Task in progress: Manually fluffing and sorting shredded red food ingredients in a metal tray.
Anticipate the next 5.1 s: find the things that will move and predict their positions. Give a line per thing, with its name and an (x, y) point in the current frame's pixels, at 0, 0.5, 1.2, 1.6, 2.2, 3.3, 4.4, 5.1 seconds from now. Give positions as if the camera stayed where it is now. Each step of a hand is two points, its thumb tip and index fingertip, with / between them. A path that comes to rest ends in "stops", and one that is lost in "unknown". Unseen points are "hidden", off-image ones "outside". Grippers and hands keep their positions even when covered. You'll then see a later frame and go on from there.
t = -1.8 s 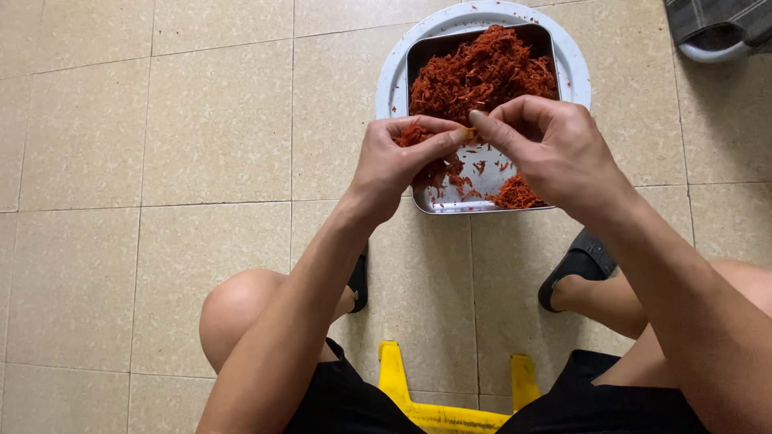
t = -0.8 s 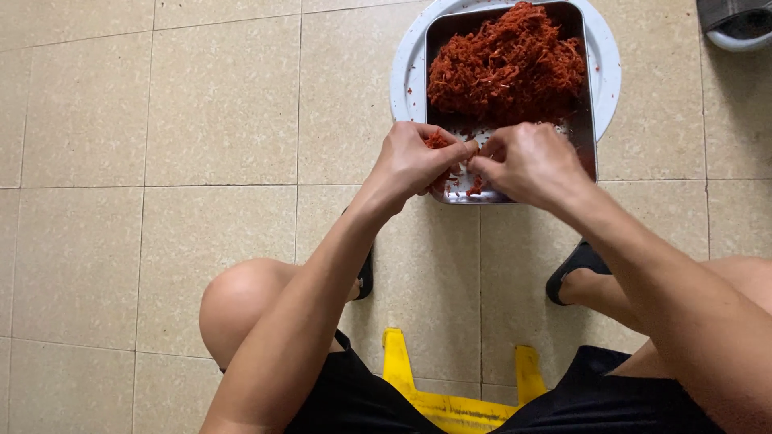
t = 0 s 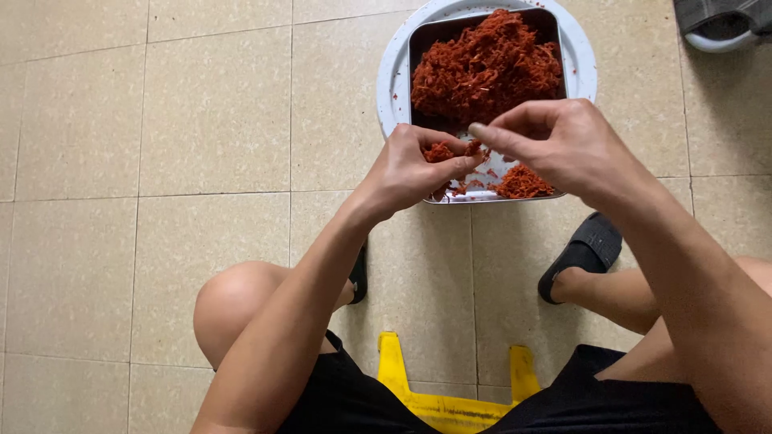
handful of red shredded food: (444, 157) (439, 153) (440, 153) (431, 151) (437, 149) (437, 152) (432, 136) (426, 128)
left hand: (474, 163)/(475, 157) (475, 156)/(474, 151) (478, 152)/(480, 153) (464, 151)/(472, 148) (473, 152)/(475, 150) (477, 163)/(470, 160) (465, 130)/(472, 120) (462, 125)/(465, 118)
right hand: (486, 137)/(496, 141) (489, 123)/(493, 129) (489, 121)/(492, 130) (529, 91)/(520, 96) (513, 99)/(517, 119) (482, 142)/(490, 138) (495, 109)/(495, 125) (509, 107)/(504, 112)

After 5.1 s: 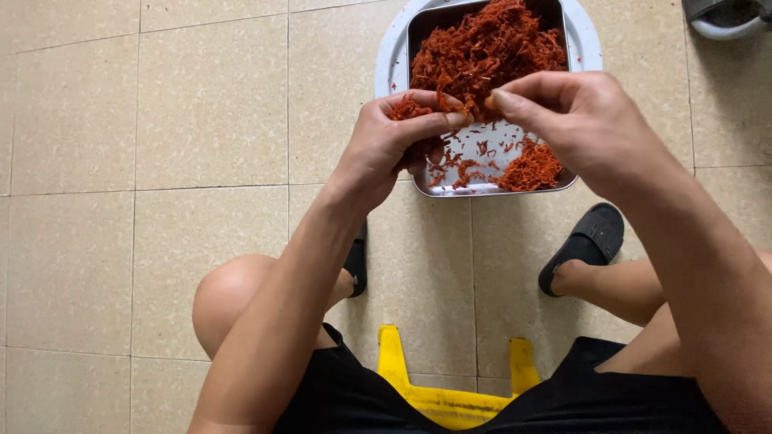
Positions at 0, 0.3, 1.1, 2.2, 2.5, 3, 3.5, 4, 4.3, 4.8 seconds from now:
handful of red shredded food: (417, 123) (420, 126) (425, 132) (426, 136) (421, 133) stops
left hand: (454, 119)/(457, 112) (450, 119)/(456, 112) (461, 124)/(470, 116) (465, 132)/(471, 125) (456, 127)/(459, 121) (453, 120)/(465, 114) (457, 117)/(467, 125) (462, 131)/(465, 122) stops
right hand: (502, 99)/(497, 106) (492, 108)/(487, 112) (495, 92)/(481, 105) (479, 113)/(481, 115) (493, 106)/(496, 116) (489, 104)/(483, 121) (491, 104)/(485, 112) (487, 111)/(485, 115) (490, 103)/(481, 117) (492, 127)/(483, 114)

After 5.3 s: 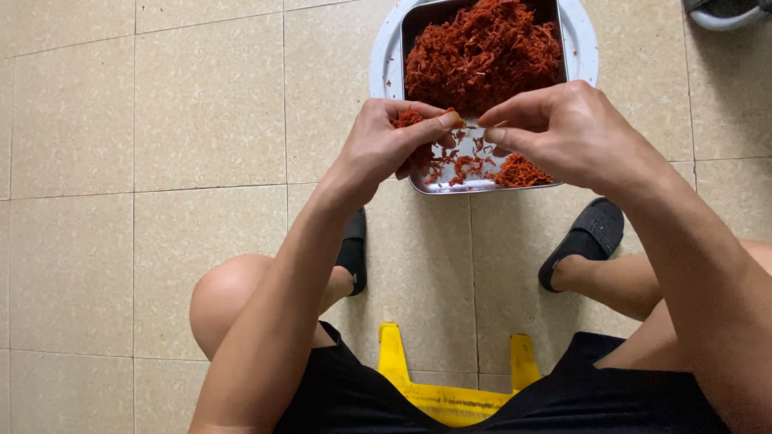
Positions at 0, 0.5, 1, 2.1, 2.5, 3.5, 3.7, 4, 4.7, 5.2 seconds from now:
handful of red shredded food: (415, 129) (418, 125) (423, 119) (420, 134) (421, 137) (428, 114) (425, 113) (416, 104) (422, 109) (422, 113)
left hand: (449, 119)/(454, 122) (449, 106)/(456, 127) (446, 85)/(461, 109) (457, 120)/(465, 116) (462, 119)/(463, 113) (467, 92)/(468, 81) (463, 97)/(467, 88) (447, 87)/(449, 78) (461, 98)/(462, 87) (462, 103)/(463, 89)
right hand: (494, 135)/(486, 123) (482, 124)/(479, 113) (491, 97)/(485, 103) (473, 114)/(471, 121) (469, 123)/(469, 120) (471, 76)/(472, 82) (474, 72)/(473, 87) (491, 58)/(473, 81) (478, 82)/(478, 94) (473, 83)/(468, 94)

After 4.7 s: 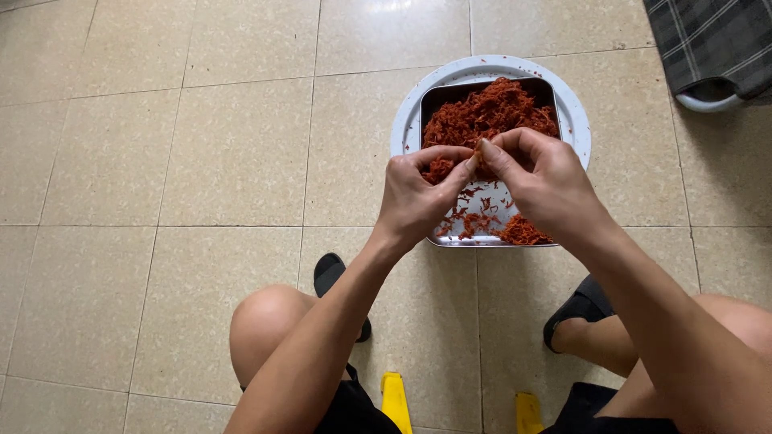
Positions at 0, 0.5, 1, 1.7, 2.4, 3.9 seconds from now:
handful of red shredded food: (440, 170) (440, 173) (430, 166) (434, 168) (436, 169) (444, 187)
left hand: (472, 164)/(473, 154) (473, 168)/(474, 156) (461, 157)/(459, 151) (469, 160)/(470, 154) (468, 160)/(471, 155) (459, 199)/(449, 202)
right hand: (486, 152)/(486, 160) (482, 153)/(478, 160) (525, 124)/(511, 133) (483, 152)/(481, 160) (481, 154)/(482, 152) (481, 212)/(474, 208)

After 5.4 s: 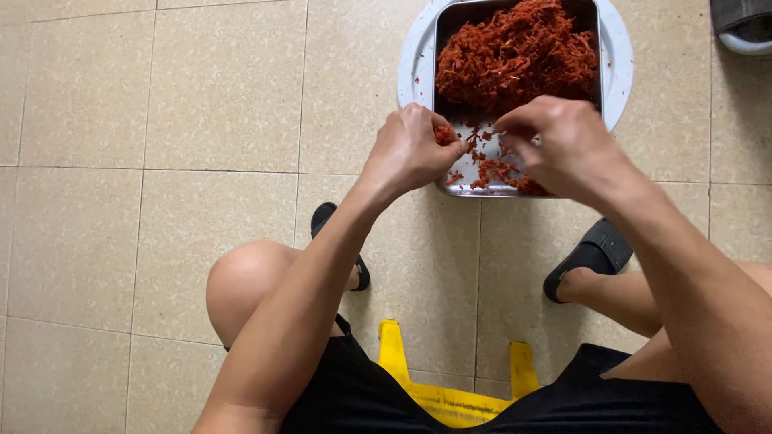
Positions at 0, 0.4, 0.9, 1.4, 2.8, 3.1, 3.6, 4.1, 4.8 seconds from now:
handful of red shredded food: (445, 136) (449, 140) (453, 115) (454, 118) (474, 111) (460, 103) (459, 124) (465, 136) (459, 122)
left hand: (455, 145)/(449, 143) (459, 149)/(453, 144) (493, 119)/(491, 111) (484, 121)/(483, 115) (506, 104)/(504, 95) (493, 97)/(494, 90) (474, 139)/(470, 138) (480, 145)/(475, 143) (489, 128)/(490, 119)
right hand: (504, 139)/(500, 128) (493, 142)/(487, 136) (502, 108)/(497, 102) (496, 100)/(497, 106) (520, 87)/(508, 106) (527, 83)/(513, 104) (512, 152)/(505, 141) (506, 152)/(502, 140) (508, 126)/(507, 121)

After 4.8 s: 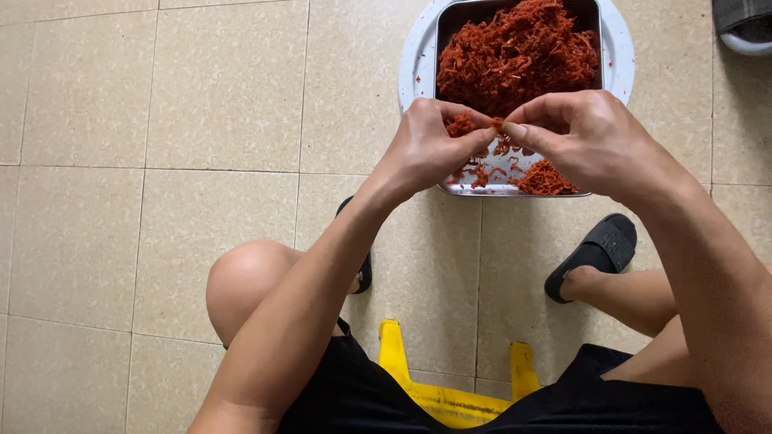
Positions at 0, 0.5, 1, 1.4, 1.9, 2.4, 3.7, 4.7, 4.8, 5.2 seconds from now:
left hand: (493, 133)/(493, 124) (486, 152)/(471, 148) (483, 92)/(491, 110) (473, 75)/(491, 97) (503, 117)/(516, 110) (500, 107)/(516, 105) (493, 114)/(502, 110) (493, 110)/(499, 102) (492, 113)/(498, 105) (500, 118)/(502, 114)
right hand: (512, 131)/(510, 127) (527, 138)/(526, 124) (504, 123)/(503, 112) (526, 97)/(525, 100) (550, 75)/(540, 85) (529, 101)/(529, 92) (521, 101)/(520, 102) (535, 87)/(530, 98) (522, 97)/(521, 102) (514, 104)/(519, 107)

